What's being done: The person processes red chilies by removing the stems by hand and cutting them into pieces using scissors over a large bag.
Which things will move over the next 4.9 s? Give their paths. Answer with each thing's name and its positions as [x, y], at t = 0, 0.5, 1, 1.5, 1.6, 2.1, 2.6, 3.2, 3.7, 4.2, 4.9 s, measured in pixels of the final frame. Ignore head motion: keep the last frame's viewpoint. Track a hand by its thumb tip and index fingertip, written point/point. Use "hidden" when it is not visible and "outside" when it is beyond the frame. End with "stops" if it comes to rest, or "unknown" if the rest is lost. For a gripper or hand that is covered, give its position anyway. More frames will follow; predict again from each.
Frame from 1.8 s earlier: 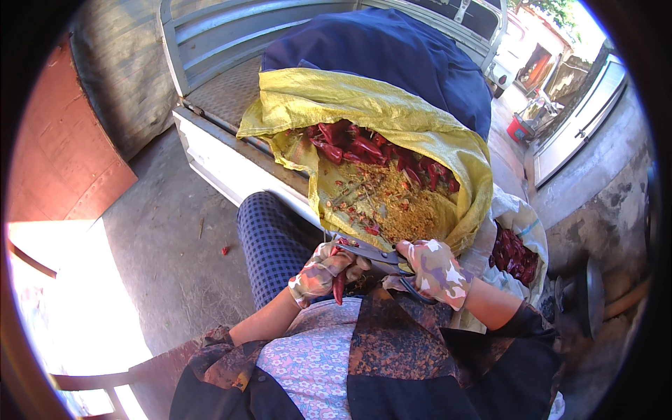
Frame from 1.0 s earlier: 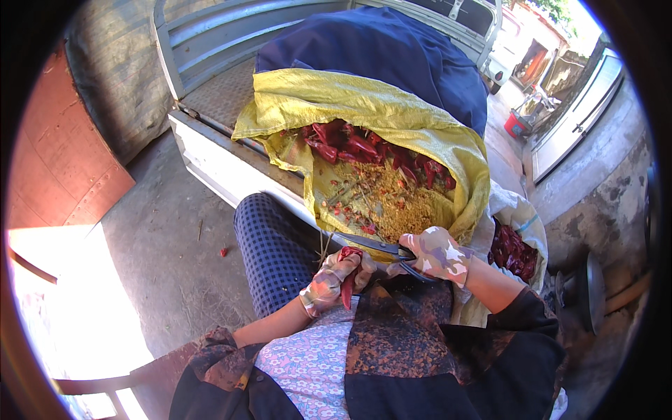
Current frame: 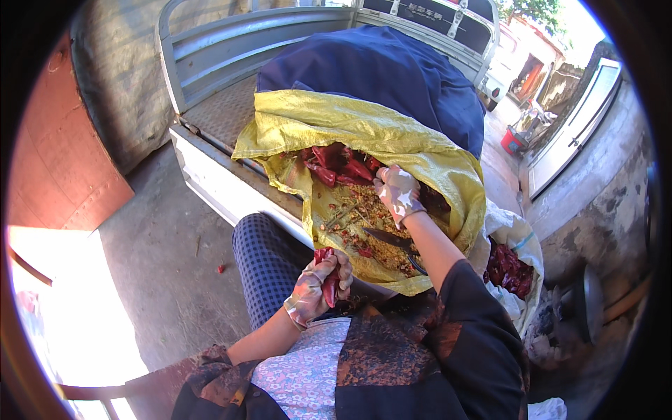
bunch of red chilies: [329, 274] [322, 266] [317, 260] [321, 265] [321, 267] [332, 265] [332, 265] [329, 271] [328, 268] [333, 275] [321, 261]
short red chili: hidden hidden [373, 164] [370, 212] [353, 237] hidden hidden hidden hidden hidden hidden
left hand: [330, 259]/[341, 260] [319, 251]/[333, 246] [321, 251]/[325, 242] [326, 252]/[331, 242] [330, 256]/[335, 236] [347, 272]/[350, 263] [344, 278]/[345, 270] [343, 270]/[346, 266] [336, 266]/[342, 259] [348, 272]/[348, 266] [338, 274]/[353, 262]
right hand: [373, 182]/[380, 174] [350, 267]/[350, 259] [361, 171]/[368, 171] [381, 226]/[379, 218] [366, 248]/[365, 239] [352, 259]/[347, 248] [350, 261]/[349, 256] [350, 251]/[352, 254] [343, 265]/[341, 256] [380, 206]/[379, 208] [333, 292]/[332, 253]

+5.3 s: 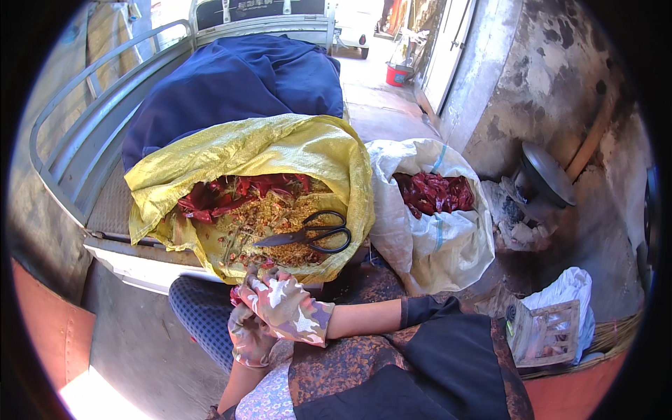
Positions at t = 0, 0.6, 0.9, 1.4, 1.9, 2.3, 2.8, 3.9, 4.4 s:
bunch of red chilies: [237, 295] [257, 290] [379, 191] hidden hidden hidden hidden hidden hidden
bunch of red chilies: hidden hidden hidden hidden hidden [256, 275] [244, 299] stops
left hand: [248, 305]/[256, 286] [251, 295]/[272, 269] [273, 255]/[315, 237] [256, 282]/[288, 263] [240, 298]/[262, 278] [237, 294]/[261, 280] [238, 304]/[253, 283] [251, 296]/[253, 282] [252, 295]/[259, 289]
right hand: [259, 320]/[241, 292] [274, 299]/[262, 279] [376, 205]/[378, 183] [373, 164]/[368, 160] [278, 180]/[277, 171] [257, 268]/[250, 261] [258, 320]/[248, 308] [285, 197]/[290, 186] [311, 194]/[318, 189]

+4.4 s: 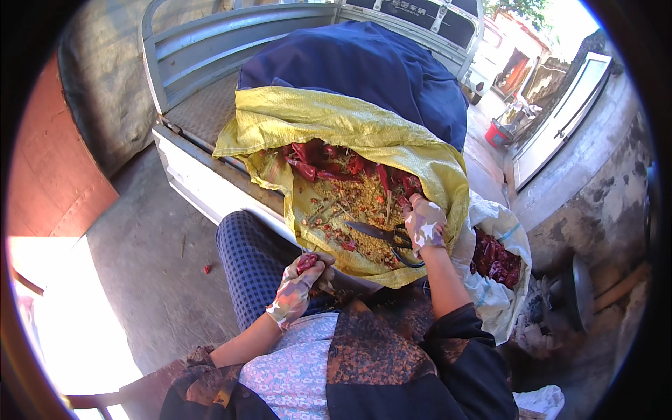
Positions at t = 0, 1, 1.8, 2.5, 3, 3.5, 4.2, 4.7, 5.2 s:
bunch of red chilies: [308, 262] [311, 265] [311, 267] [295, 255] [295, 255] [290, 254] [304, 260] [307, 263] [310, 268]
long red chili: hidden [302, 170] [302, 170] [302, 170] [340, 151] [333, 197] [380, 247] hidden hidden
left hand: [318, 264]/[327, 262] [316, 267]/[323, 261] [317, 274]/[326, 273] [309, 264]/[314, 258] [309, 261]/[312, 258] [307, 263]/[308, 251] [311, 274]/[303, 251] [313, 281]/[311, 264] [319, 281]/[330, 266]
right hand: [407, 205]/[415, 204] [326, 257]/[322, 243] [327, 247]/[326, 254] [327, 176]/[330, 163] [354, 165]/[351, 155] [357, 199]/[349, 190] [352, 224]/[347, 229] [508, 219]/[509, 215] [338, 273]/[331, 261]

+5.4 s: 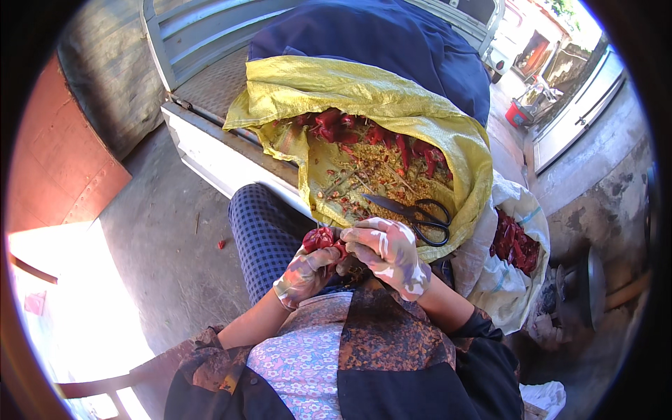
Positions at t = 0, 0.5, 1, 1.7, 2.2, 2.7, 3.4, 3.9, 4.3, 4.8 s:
bunch of red chilies: [323, 241] [322, 243] [321, 246] [316, 239] [314, 238] [316, 238] [302, 232] stops
small red chili: hidden hidden hidden hidden hidden hidden [376, 135] [380, 135] [328, 206] hidden
left hand: [331, 253]/[345, 243] [332, 257]/[348, 244] [323, 255]/[341, 252] [315, 249]/[337, 250] [328, 249]/[336, 242] [329, 251]/[334, 239] [308, 248]/[321, 234] [315, 243]/[327, 235] [314, 237]/[321, 218] [323, 235]/[327, 209]
right hand: [348, 250]/[345, 240] [348, 252]/[342, 237] [341, 257]/[338, 253] [338, 236]/[335, 234] [344, 225]/[339, 231] [346, 224]/[335, 229] [375, 146]/[378, 138] [386, 143]/[386, 136] [333, 221]/[336, 206] [325, 244]/[321, 226]

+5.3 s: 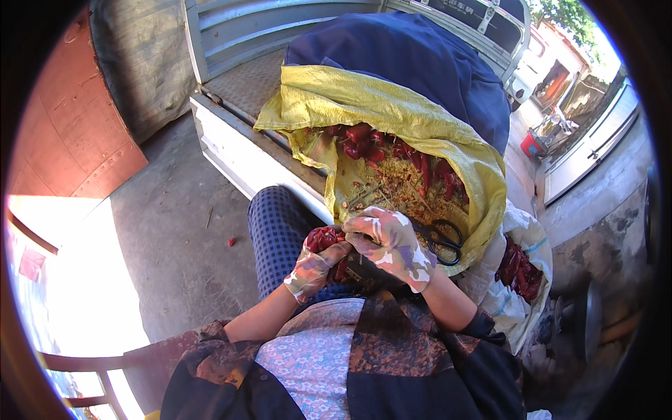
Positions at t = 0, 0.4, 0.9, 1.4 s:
bunch of red chilies: [326, 239] [328, 238] [330, 248] [336, 253]
left hand: [347, 247]/[354, 235] [347, 248]/[351, 241] [343, 260]/[352, 247] [349, 266]/[357, 256]
right hand: [355, 243]/[347, 231] [360, 228]/[355, 226] [371, 213]/[364, 221] [411, 160]/[420, 154]

